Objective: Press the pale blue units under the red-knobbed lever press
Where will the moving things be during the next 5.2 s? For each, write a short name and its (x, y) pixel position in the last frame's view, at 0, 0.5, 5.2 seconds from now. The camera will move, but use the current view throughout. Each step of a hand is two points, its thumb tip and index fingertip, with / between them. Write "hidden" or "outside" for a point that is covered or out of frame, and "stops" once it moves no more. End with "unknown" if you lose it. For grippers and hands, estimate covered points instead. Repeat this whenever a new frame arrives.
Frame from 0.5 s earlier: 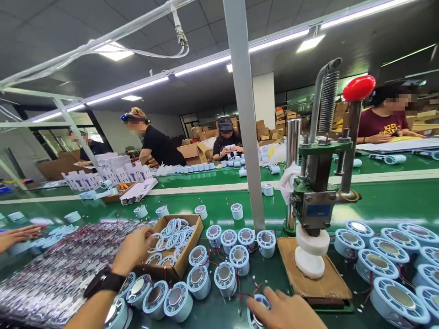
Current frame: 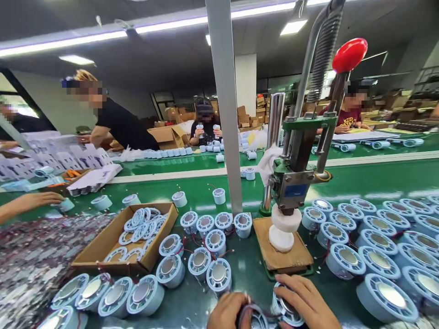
pale blue round unit: (271, 298) (322, 303) hidden
pale blue slotted ring: (181, 266) (264, 294) hidden

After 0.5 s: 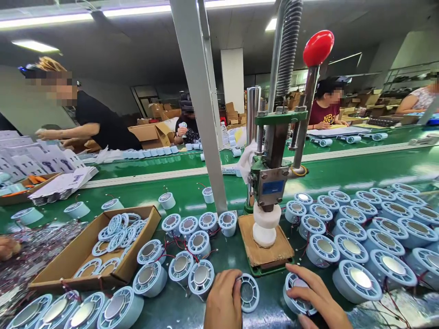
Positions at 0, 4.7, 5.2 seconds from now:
left hand: (236, 281)/(243, 278) (139, 266)/(146, 251) (95, 222)/(95, 238)

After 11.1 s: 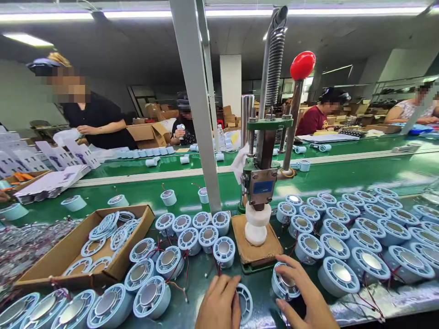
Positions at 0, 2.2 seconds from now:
pale blue round unit: (285, 282) (249, 267)
pale blue slotted ring: (241, 303) (250, 262)
left hand: (236, 298)/(245, 283) (254, 278)/(244, 247)
right hand: (286, 298)/(275, 273) (294, 175)/(288, 141)

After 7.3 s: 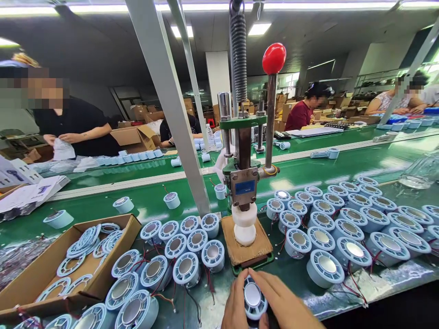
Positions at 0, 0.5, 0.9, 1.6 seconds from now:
red-knobbed press lever: (272, 94) (262, 109) (266, 111) (324, 157)
pale blue round unit: (254, 298) (225, 229) (244, 229) (243, 230)
pale blue slotted ring: (254, 295) (225, 225) (244, 224) (243, 227)
right hand: (271, 307)/(248, 270) (260, 44)/(249, 59) (263, 42)/(254, 55) (381, 136)/(358, 139)

